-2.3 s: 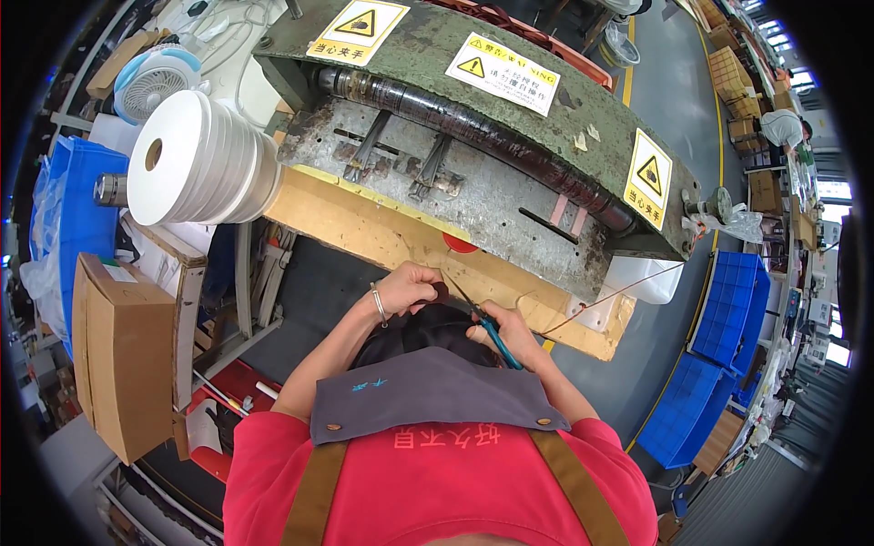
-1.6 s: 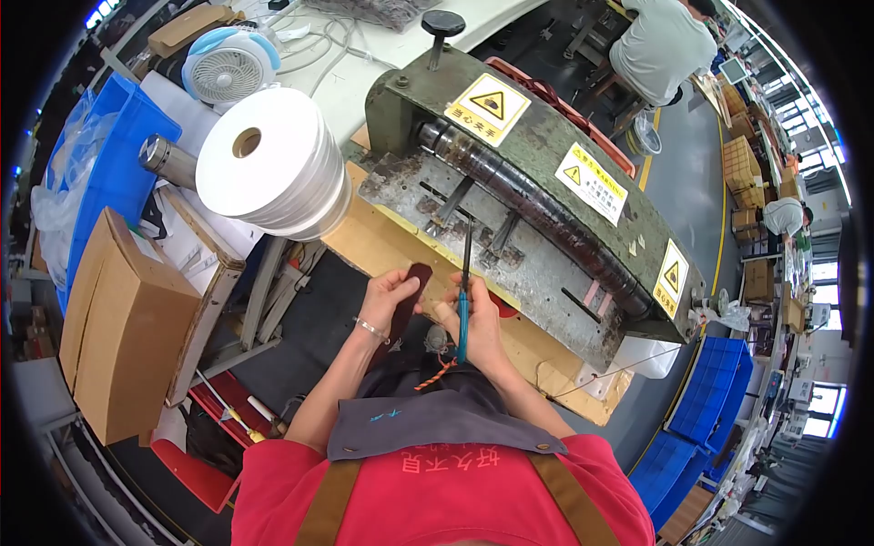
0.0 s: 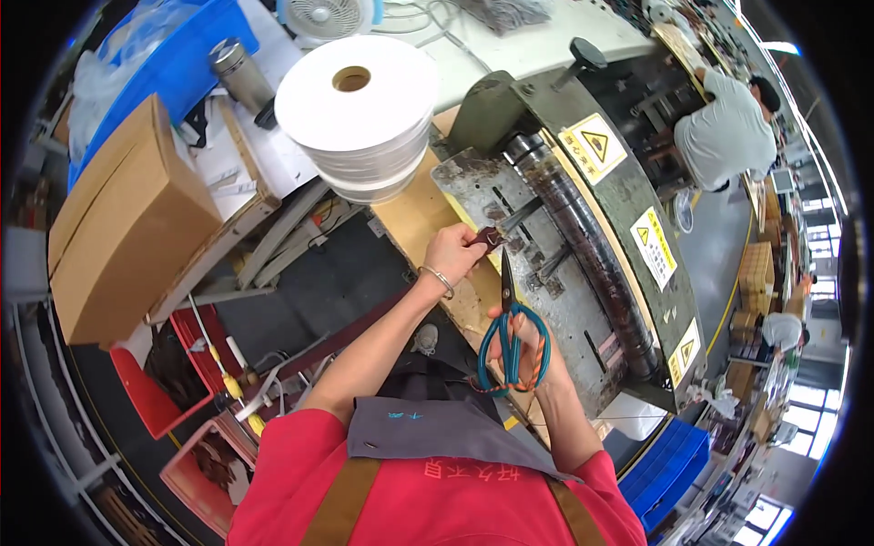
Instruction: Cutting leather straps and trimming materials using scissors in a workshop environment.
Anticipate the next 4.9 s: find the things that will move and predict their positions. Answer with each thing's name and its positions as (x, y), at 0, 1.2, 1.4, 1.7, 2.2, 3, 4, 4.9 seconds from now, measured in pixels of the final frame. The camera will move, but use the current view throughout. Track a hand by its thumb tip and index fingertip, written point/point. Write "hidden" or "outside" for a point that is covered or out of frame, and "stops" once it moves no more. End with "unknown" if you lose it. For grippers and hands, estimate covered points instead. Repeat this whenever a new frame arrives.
teal-handled scissors: (509, 317) (471, 282) (469, 284) (471, 285) (472, 288) (470, 277) (500, 290) (526, 268)
maroon leather strap: (376, 318) (476, 249) (469, 252) (460, 259) (456, 263) (466, 249) (451, 268) (461, 270)
right hand: (517, 315)/(492, 313) (484, 272)/(455, 272) (479, 273)/(455, 274) (479, 277)/(452, 276) (480, 281)/(454, 280) (479, 271)/(453, 266) (516, 274)/(479, 278) (538, 237)/(511, 259)

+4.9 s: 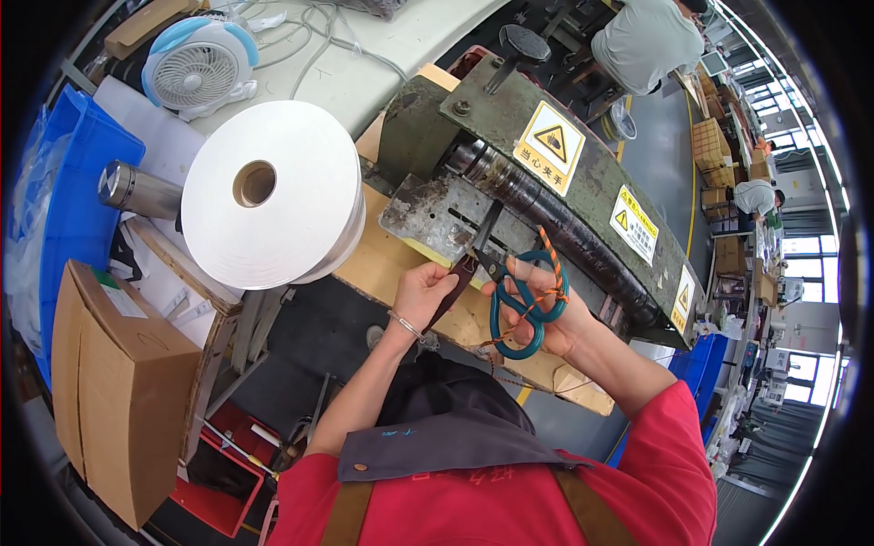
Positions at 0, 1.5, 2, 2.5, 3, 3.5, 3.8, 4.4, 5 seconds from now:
teal-handled scissors: (516, 291) (514, 262) (516, 278) (518, 265) (520, 263) (519, 259) (519, 257) (507, 330) (485, 411)
maroon leather strap: (447, 296) (465, 283) (466, 288) (460, 296) (459, 292) (458, 291) (460, 288) (437, 312) (378, 354)
left hand: (456, 275)/(456, 282) (467, 273)/(469, 280) (468, 272)/(471, 280) (469, 275)/(472, 283) (469, 267)/(470, 280) (469, 269)/(469, 280) (469, 267)/(468, 277) (451, 300)/(450, 305) (382, 406)/(383, 405)
right hand: (518, 255)/(498, 286) (518, 234)/(518, 250) (517, 250)/(513, 266) (518, 227)/(506, 248) (520, 225)/(506, 245) (520, 223)/(502, 246) (519, 220)/(503, 243) (505, 328)/(492, 326) (489, 432)/(475, 406)

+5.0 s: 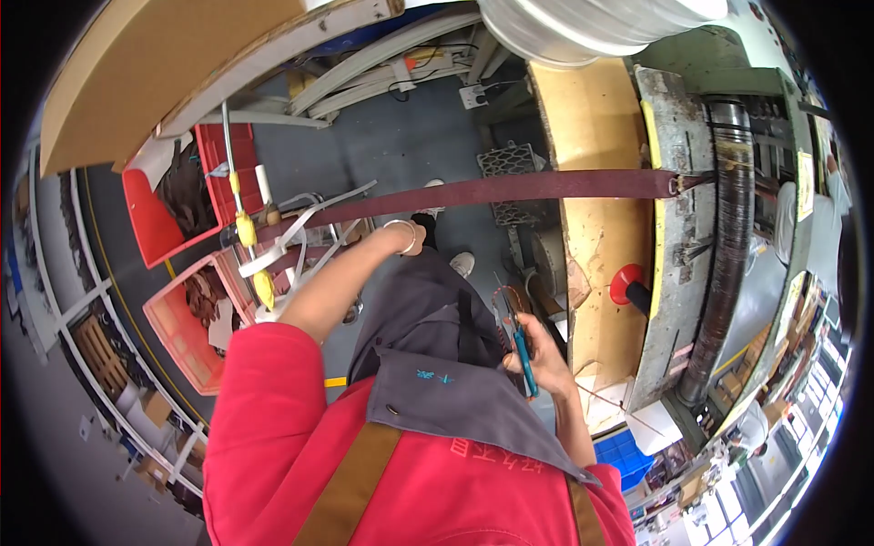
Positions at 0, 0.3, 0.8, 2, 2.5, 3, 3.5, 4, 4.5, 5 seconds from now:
teal-handled scissors: (518, 337) (508, 365) (498, 357) (529, 317) (548, 345) (557, 346) (566, 343) (541, 356) (549, 368) (552, 378)
maroon leather strap: (309, 254) (309, 254) (311, 257) (574, 470) (603, 533) (584, 518) (608, 501) (629, 507) stops
left hand: (408, 244)/(406, 245) (355, 240)/(353, 235) (361, 259)/(360, 259) (470, 324)/(485, 314) (518, 328)/(520, 322) (583, 246)/(565, 243) (543, 324)/(538, 320) (561, 320)/(552, 324) (569, 327)/(560, 330) (555, 344)/(545, 344)
right hand: (502, 361)/(510, 323) (492, 374)/(498, 351) (484, 366)/(488, 346) (501, 317)/(526, 299) (524, 341)/(554, 325) (539, 341)/(562, 326) (551, 340)/(568, 322) (531, 357)/(534, 332) (538, 362)/(540, 352) (542, 387)/(542, 360)

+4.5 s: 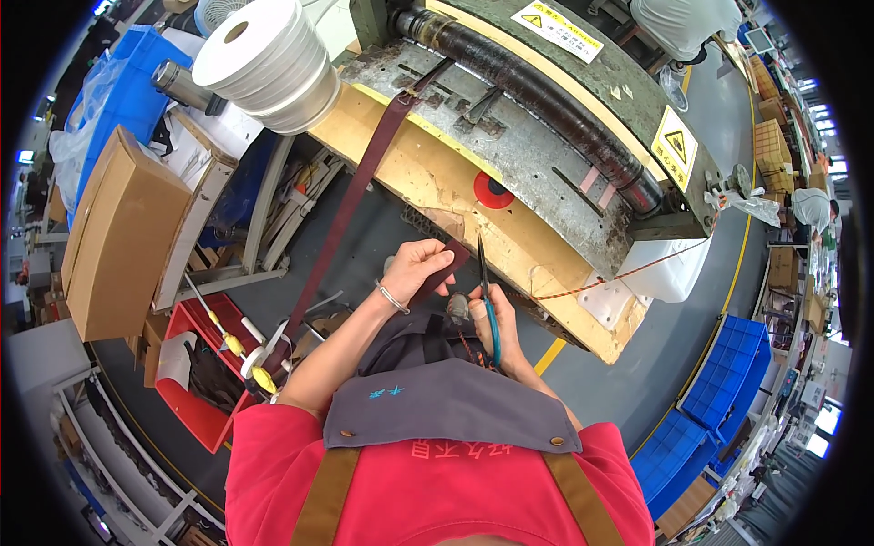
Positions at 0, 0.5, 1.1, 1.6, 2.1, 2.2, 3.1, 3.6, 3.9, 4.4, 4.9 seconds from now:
teal-handled scissors: (489, 303) (492, 306) (513, 296) (474, 228) (487, 256) (492, 256) (496, 234) (496, 231) (483, 222) (474, 213) (475, 208)
maroon leather strap: (437, 276) (452, 282) (439, 275) (424, 247) (436, 189) (435, 189) (442, 176) (437, 170) (434, 165) (444, 152) (445, 156)
left hand: (451, 254)/(454, 264) (457, 275)/(453, 283) (455, 267)/(453, 270) (435, 239)/(440, 242) (449, 164)/(455, 172) (448, 166)/(453, 173) (451, 156)/(453, 153) (444, 154)/(446, 145) (438, 154)/(441, 151) (450, 148)/(442, 151) (445, 149)/(438, 153)
right hand: (468, 303)/(473, 297) (478, 316)/(477, 301) (489, 310)/(498, 295) (457, 234)/(465, 215) (471, 263)/(494, 250) (475, 264)/(499, 250) (490, 260)/(495, 230) (490, 255)/(497, 227) (474, 239)/(472, 223) (462, 220)/(462, 213) (468, 208)/(459, 209)

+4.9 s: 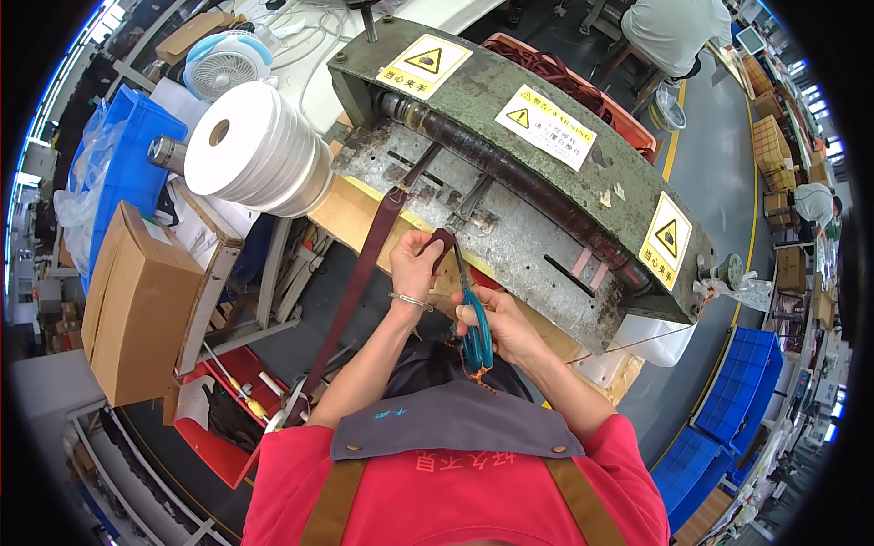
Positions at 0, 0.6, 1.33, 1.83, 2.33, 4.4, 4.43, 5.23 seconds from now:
teal-handled scissors: (470, 303) (480, 302) (469, 285) (466, 288) (441, 274) (486, 248) stops
maroon leather strap: (441, 246) (445, 246) (442, 264) (453, 251) (457, 241) (453, 261) (455, 260) (461, 263)
left hand: (441, 239)/(434, 242) (449, 230)/(442, 231) (447, 237)/(446, 238) (451, 236)/(451, 239) (451, 235)/(449, 238) (445, 272)/(450, 276) (447, 270)/(451, 276) (468, 250)/(474, 261)
right hand: (462, 307)/(455, 301) (474, 313)/(467, 301) (471, 277)/(455, 280) (468, 276)/(453, 281) (453, 258)/(431, 264) (482, 216)/(470, 246) (481, 217)/(470, 245) (480, 207)/(473, 235)

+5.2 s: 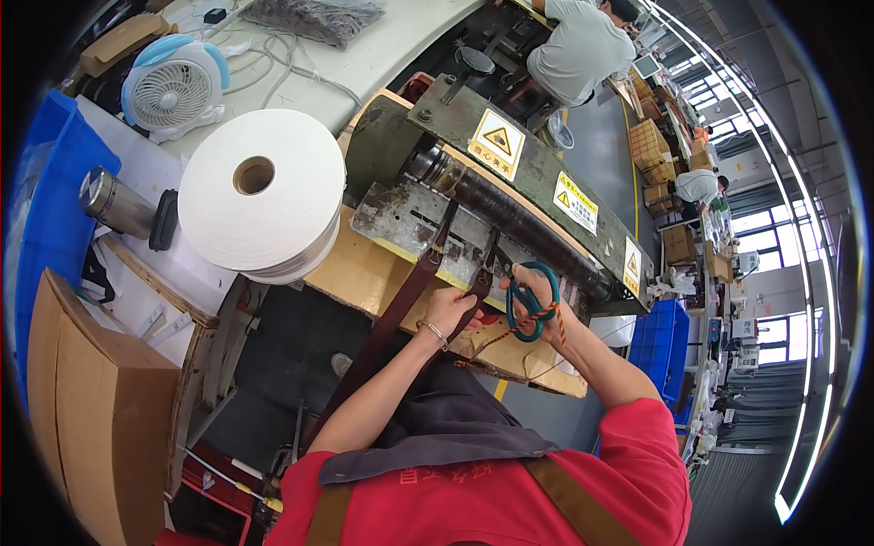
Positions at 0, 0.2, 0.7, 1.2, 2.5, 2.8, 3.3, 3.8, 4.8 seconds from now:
teal-handled scissors: (524, 291) (534, 288) (528, 275) stops
right hand: (520, 264)/(506, 286) (527, 262)/(513, 288) (519, 251)/(510, 275) (521, 246)/(512, 270) (517, 250)/(511, 275) (517, 246)/(511, 271) (519, 244)/(512, 271) (519, 241)/(511, 266) (519, 244)/(517, 266)

